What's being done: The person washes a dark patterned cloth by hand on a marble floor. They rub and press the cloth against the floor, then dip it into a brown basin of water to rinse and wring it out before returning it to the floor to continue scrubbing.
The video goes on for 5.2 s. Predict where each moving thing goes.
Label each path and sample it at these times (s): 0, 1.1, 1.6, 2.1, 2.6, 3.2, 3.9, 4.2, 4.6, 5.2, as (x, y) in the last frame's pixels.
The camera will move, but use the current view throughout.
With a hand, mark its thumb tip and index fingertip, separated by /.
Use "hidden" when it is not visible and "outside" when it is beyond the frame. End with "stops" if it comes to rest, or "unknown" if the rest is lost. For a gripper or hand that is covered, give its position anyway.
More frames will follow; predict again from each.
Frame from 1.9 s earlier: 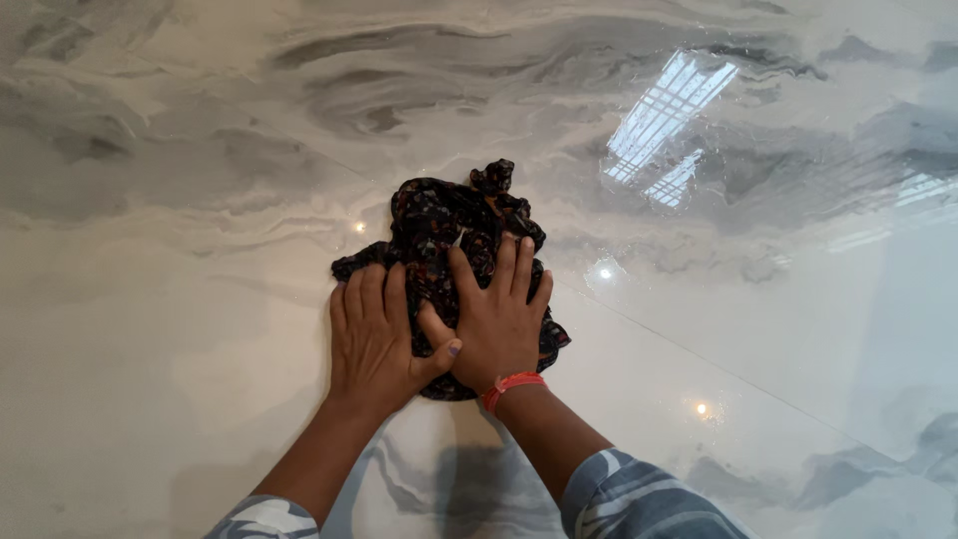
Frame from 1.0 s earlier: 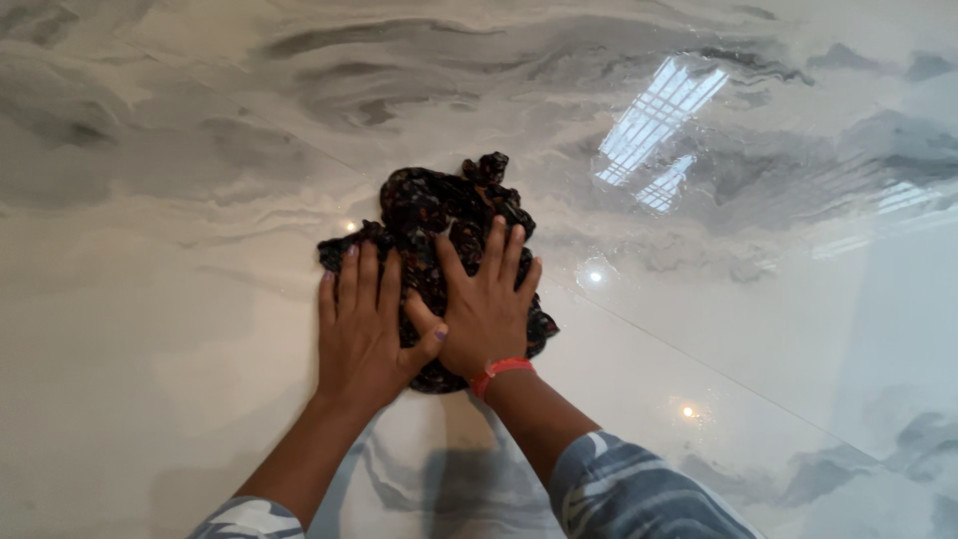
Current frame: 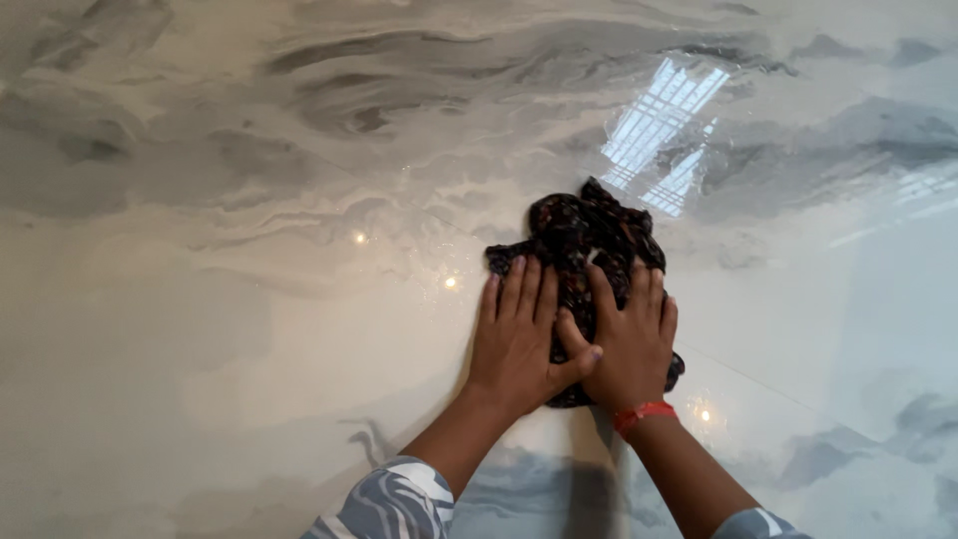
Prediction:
dark patterned cloth: (584, 284) (575, 272) (571, 278) (547, 324) (515, 354) (623, 345) (614, 303) (596, 299) (545, 314) (529, 328)
left hand: (599, 353)/(545, 265) (567, 337)/(543, 254) (565, 350)/(532, 263) (570, 403)/(508, 303) (555, 429)/(495, 322) (634, 397)/(598, 310) (611, 347)/(581, 284) (586, 343)/(563, 284) (526, 364)/(500, 299) (511, 374)/(471, 316)
right hand: (561, 317)/(597, 263) (541, 305)/(582, 262) (535, 318)/(570, 270) (528, 369)/(554, 300) (520, 380)/(555, 311) (615, 362)/(685, 324) (602, 322)/(667, 289) (585, 318)/(654, 289) (528, 335)/(598, 302) (508, 337)/(575, 292)

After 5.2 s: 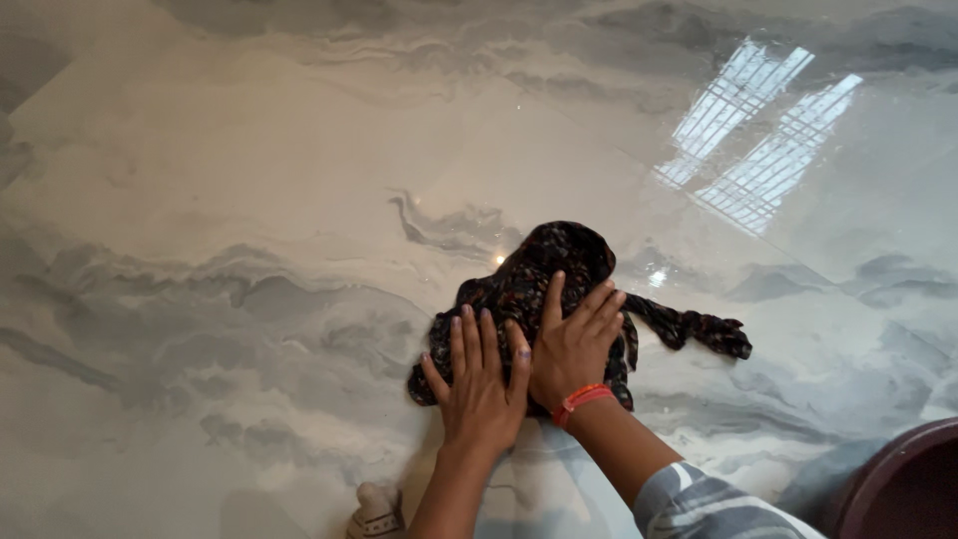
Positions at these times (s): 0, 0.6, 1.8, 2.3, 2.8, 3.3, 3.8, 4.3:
dark patterned cloth: (531, 311) (526, 324) (538, 293) (550, 261) (527, 251) (438, 284) (318, 350) (319, 366)
left hand: (524, 351)/(480, 312) (542, 403)/(482, 343) (564, 400)/(511, 305) (562, 319)/(518, 269) (521, 301)/(485, 267) (448, 341)/(401, 316) (365, 402)/(308, 402) (377, 408)/(315, 404)
right hand: (516, 324)/(564, 274) (510, 338)/(547, 278) (529, 302)/(554, 245) (542, 271)/(572, 222) (514, 270)/(549, 218) (422, 311)/(444, 245) (309, 383)/(287, 323) (322, 384)/(301, 331)

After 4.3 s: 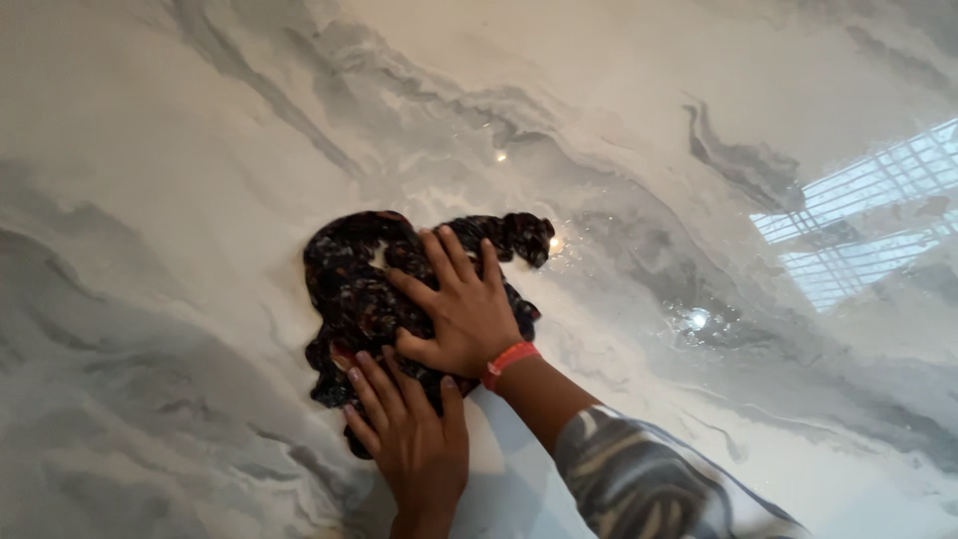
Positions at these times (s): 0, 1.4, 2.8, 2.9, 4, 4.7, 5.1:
dark patterned cloth: (401, 314) (722, 322) (760, 330) (756, 325) (682, 322) (607, 304) (532, 294)
left hand: (447, 382)/(383, 353) (717, 393)/(710, 329) (733, 397)/(729, 318) (727, 399)/(720, 319) (666, 417)/(640, 338) (590, 422)/(550, 330) (528, 411)/(482, 318)
right hand: (401, 336)/(395, 270) (727, 344)/(762, 305) (730, 364)/(730, 349) (728, 367)/(726, 350) (646, 362)/(678, 315) (567, 346)/(600, 278) (490, 334)/(522, 266)

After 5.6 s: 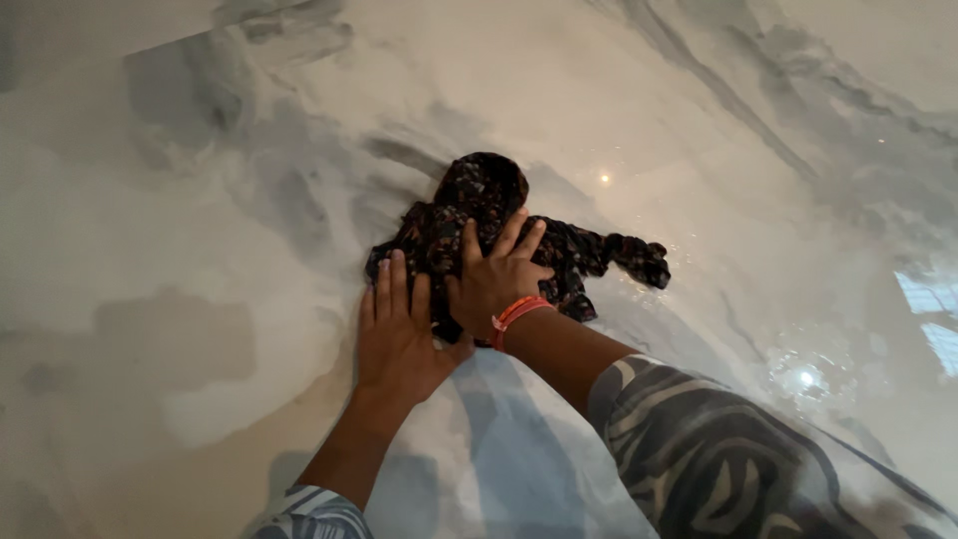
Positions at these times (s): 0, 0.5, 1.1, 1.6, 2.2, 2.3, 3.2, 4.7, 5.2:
dark patterned cloth: (476, 252) (442, 264) (521, 314) (608, 313) (636, 314) (636, 313) (625, 310) (581, 377) (633, 352)
left hand: (470, 337)/(417, 269) (463, 350)/(405, 298) (536, 424)/(490, 344) (604, 431)/(581, 340) (609, 416)/(607, 330) (606, 414)/(606, 329) (595, 413)/(598, 321) (545, 460)/(562, 392) (608, 430)/(622, 370)
right hand: (448, 279)/(476, 218) (435, 304)/(437, 244) (520, 376)/(525, 319) (605, 378)/(616, 319) (622, 372)/(646, 322) (620, 370)/(645, 322) (603, 360)/(629, 316) (570, 416)/(597, 371) (633, 390)/(655, 343)

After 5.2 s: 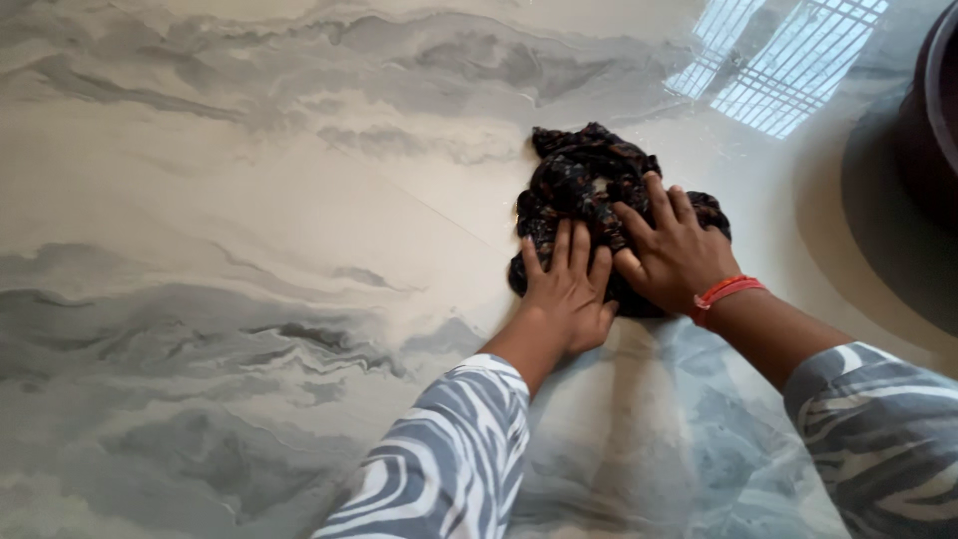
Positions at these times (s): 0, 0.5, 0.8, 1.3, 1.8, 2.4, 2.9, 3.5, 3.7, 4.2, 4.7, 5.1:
dark patterned cloth: (605, 219) (625, 176) (624, 157) (629, 152) (571, 174) (507, 168) (491, 175) (497, 186) (497, 190) (499, 188) (549, 147) (576, 133)
left hand: (614, 305)/(601, 243) (623, 256)/(613, 207) (617, 238)/(610, 188) (629, 249)/(603, 182) (581, 270)/(532, 198) (554, 248)/(478, 206) (545, 249)/(476, 216) (551, 261)/(482, 217) (551, 263)/(482, 219) (554, 261)/(487, 217) (605, 221)/(533, 173) (623, 199)/(560, 154)
right hand: (621, 253)/(622, 202) (634, 215)/(640, 167) (629, 205)/(646, 157) (618, 210)/(641, 156) (547, 225)/(561, 165) (496, 215)/(486, 159) (487, 211)/(497, 122) (498, 223)/(516, 132) (499, 226)/(518, 136) (504, 228)/(519, 137) (556, 190)/(577, 102) (585, 178)/(614, 105)

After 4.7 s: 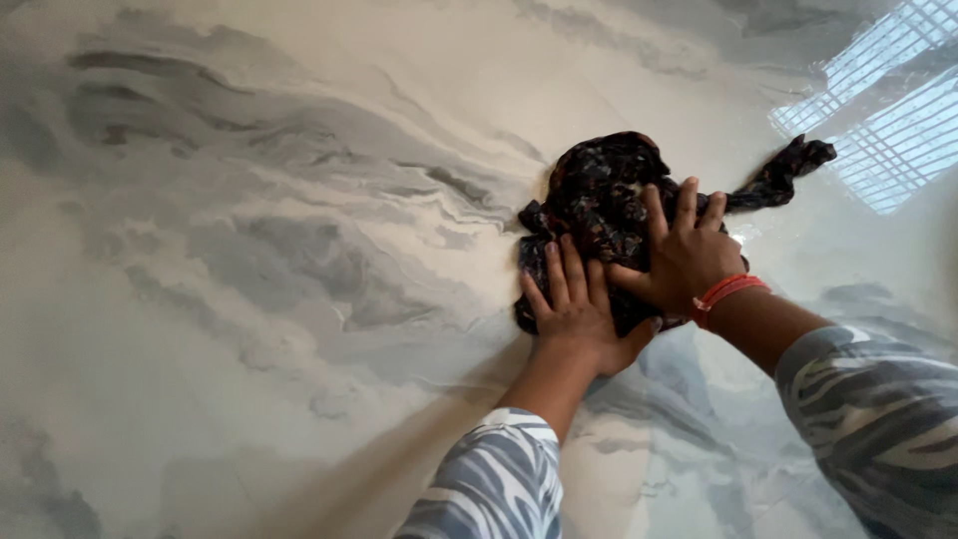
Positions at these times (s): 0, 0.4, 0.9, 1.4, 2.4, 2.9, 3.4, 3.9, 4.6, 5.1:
dark patterned cloth: (614, 228) (645, 215) (666, 214) (671, 215) (629, 262) (617, 269) (587, 243) (513, 203) (390, 222) (371, 274)
left hand: (656, 326)/(589, 250) (681, 305)/(622, 235) (685, 303)/(638, 229) (675, 306)/(643, 227) (583, 338)/(586, 273) (562, 338)/(564, 273) (528, 318)/(524, 255) (476, 283)/(448, 218) (400, 320)/(335, 275) (445, 384)/(355, 326)
right hand: (610, 274)/(655, 185) (642, 262)/(691, 189) (654, 263)/(700, 199) (652, 255)/(729, 201) (592, 300)/(677, 258) (579, 304)/(670, 270) (541, 285)/(617, 236) (472, 241)/(555, 179) (368, 265)/(407, 180) (380, 329)/(373, 234)

